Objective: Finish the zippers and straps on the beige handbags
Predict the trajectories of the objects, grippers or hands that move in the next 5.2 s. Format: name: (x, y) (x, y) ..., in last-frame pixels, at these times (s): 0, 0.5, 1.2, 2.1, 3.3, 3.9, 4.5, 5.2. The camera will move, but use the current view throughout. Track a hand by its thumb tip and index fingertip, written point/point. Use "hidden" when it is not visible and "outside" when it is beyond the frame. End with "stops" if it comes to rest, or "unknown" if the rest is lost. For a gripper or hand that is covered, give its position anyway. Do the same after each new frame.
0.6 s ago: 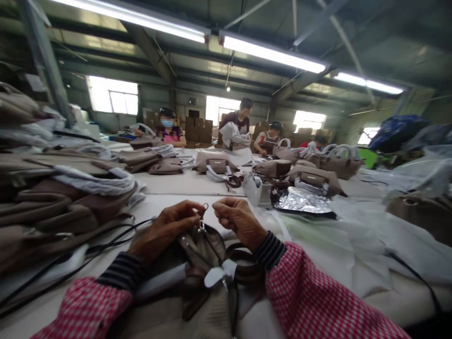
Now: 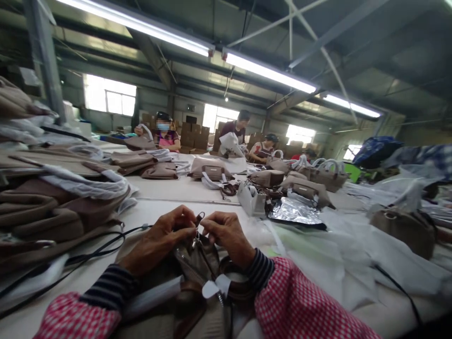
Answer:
beige ribbed handbag: (187, 297) (189, 293) (189, 290) (192, 267) (185, 297) (187, 316) (172, 332) outside
coiled brown strap: (237, 282) (237, 282) (237, 282) (237, 282) (237, 282) (237, 282) (237, 282) (251, 262)
left hand: (199, 228)/(195, 225) (201, 229)/(195, 228) (203, 230)/(197, 236) (201, 230)/(197, 238) (202, 233)/(201, 238) (200, 233)/(199, 239) (199, 231)/(201, 229) (184, 276)/(204, 284)
right hand: (201, 221)/(203, 230) (199, 228)/(200, 235) (198, 227)/(200, 232) (199, 227)/(200, 229) (200, 227)/(203, 229) (200, 229)/(203, 233) (215, 223)/(219, 230) (252, 274)/(248, 279)

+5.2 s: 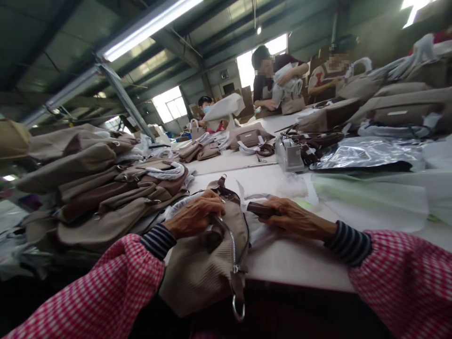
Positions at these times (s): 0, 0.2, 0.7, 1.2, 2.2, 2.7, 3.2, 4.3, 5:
beige ribbed handbag: (208, 250) (208, 251) (202, 251) (203, 241) (190, 250) (225, 202) (228, 238) (242, 192) (197, 149)
left hand: (210, 216)/(224, 221) (211, 215)/(223, 220) (209, 208)/(216, 212) (205, 198)/(213, 203) (204, 197)/(201, 204) (214, 195)/(214, 200) (227, 204)/(228, 204) (182, 201)/(182, 190) (132, 186)/(129, 178)
right hand: (262, 218)/(261, 221) (263, 214)/(263, 217) (234, 227)/(230, 223) (228, 211)/(231, 217) (210, 222)/(211, 219) (209, 218)/(215, 216) (236, 207)/(236, 205) (222, 194)/(224, 191) (212, 206)/(211, 205)

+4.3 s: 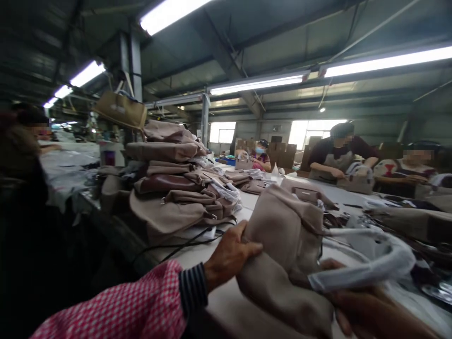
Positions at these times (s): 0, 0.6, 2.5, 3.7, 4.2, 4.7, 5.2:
beige ribbed handbag: (286, 254) (249, 180) stops
beige ribbed handbag: hidden (183, 183) (268, 242) (286, 309) (295, 317) (272, 308) outside
left hand: (265, 240)/(264, 226) (196, 187)/(197, 179) (270, 336)/(289, 303) unknown
right hand: (313, 258)/(308, 254) (268, 257)/(264, 254) (281, 273)/(284, 262) (352, 311)/outside (376, 325)/(364, 325) (295, 271)/(290, 268) outside

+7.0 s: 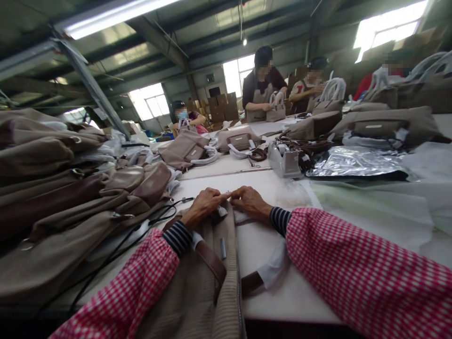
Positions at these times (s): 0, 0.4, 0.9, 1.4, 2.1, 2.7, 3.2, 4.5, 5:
beige ribbed handbag: (208, 273) (204, 278) (202, 291) (198, 300) (225, 273) (221, 271) (215, 262) (186, 273) (180, 271)
left hand: (229, 194)/(217, 206) (218, 190)/(213, 198) (224, 191)/(223, 191) (233, 243)/(245, 232) (249, 231)/(253, 233) (249, 230)/(244, 240) (248, 230)/(234, 239) (205, 219)/(221, 206) (197, 211)/(206, 206)
right hand: (233, 201)/(230, 204) (233, 203)/(233, 208) (248, 245)/(244, 252) (254, 250)/(236, 246) (259, 224)/(255, 226) (251, 242)/(241, 237) (251, 235)/(250, 235) (209, 231)/(205, 221) (209, 229)/(205, 221)

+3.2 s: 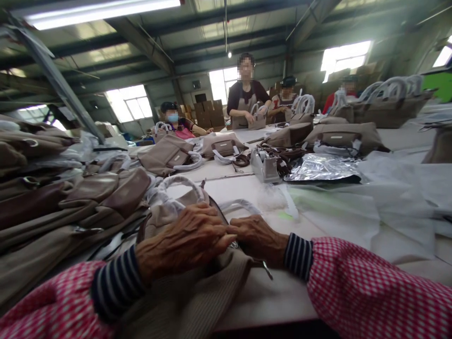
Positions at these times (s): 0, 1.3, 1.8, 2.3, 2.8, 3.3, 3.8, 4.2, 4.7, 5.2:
beige ribbed handbag: (194, 273) (163, 288) (157, 287) (163, 287) (173, 277) (174, 288) (175, 286) (182, 286) (193, 282) (192, 282)
left hand: (228, 236)/(215, 246) (186, 227)/(203, 213) (178, 219)/(188, 214) (186, 219)/(181, 224) (189, 214)/(190, 219) (184, 214)/(188, 217) (177, 214)/(180, 215) (193, 210)/(195, 214) (198, 210)/(205, 195) (195, 211)/(203, 199)
right hand: (233, 240)/(232, 241) (190, 240)/(187, 229) (190, 238)/(187, 230) (194, 239)/(189, 229) (196, 238)/(194, 232) (190, 219)/(196, 222) (184, 217)/(187, 220) (199, 218)/(202, 219) (206, 215)/(209, 216) (209, 217)/(205, 208)

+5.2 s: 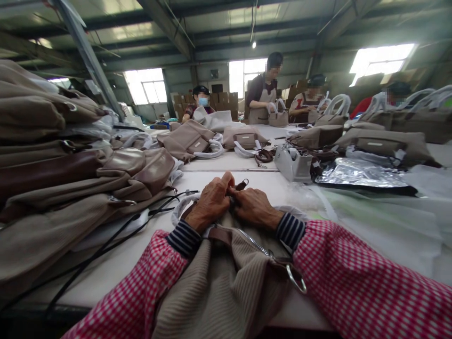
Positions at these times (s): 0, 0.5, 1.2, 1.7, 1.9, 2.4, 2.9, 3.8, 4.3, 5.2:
beige ribbed handbag: (219, 268) (223, 268) (225, 269) (228, 263) (231, 263) (234, 257) (234, 254) (232, 262) (236, 259) (228, 263)
small green packet: hidden hidden hidden hidden hidden hidden hidden (315, 211) (244, 221) hidden
left hand: (224, 198)/(234, 188) (227, 199)/(236, 194) (225, 198)/(234, 193) (242, 205)/(242, 203) (242, 218)/(243, 225) (247, 222)/(248, 234) (244, 226)/(248, 241) (245, 221)/(237, 236) (242, 217)/(241, 236) (245, 215)/(233, 232)
right hand: (237, 207)/(231, 197) (237, 208)/(233, 202) (238, 203)/(233, 202) (250, 232)/(261, 243) (250, 226)/(259, 236) (252, 227)/(259, 237) (265, 224)/(266, 228) (323, 213)/(324, 220) (242, 217)/(246, 215) (239, 217)/(240, 219)

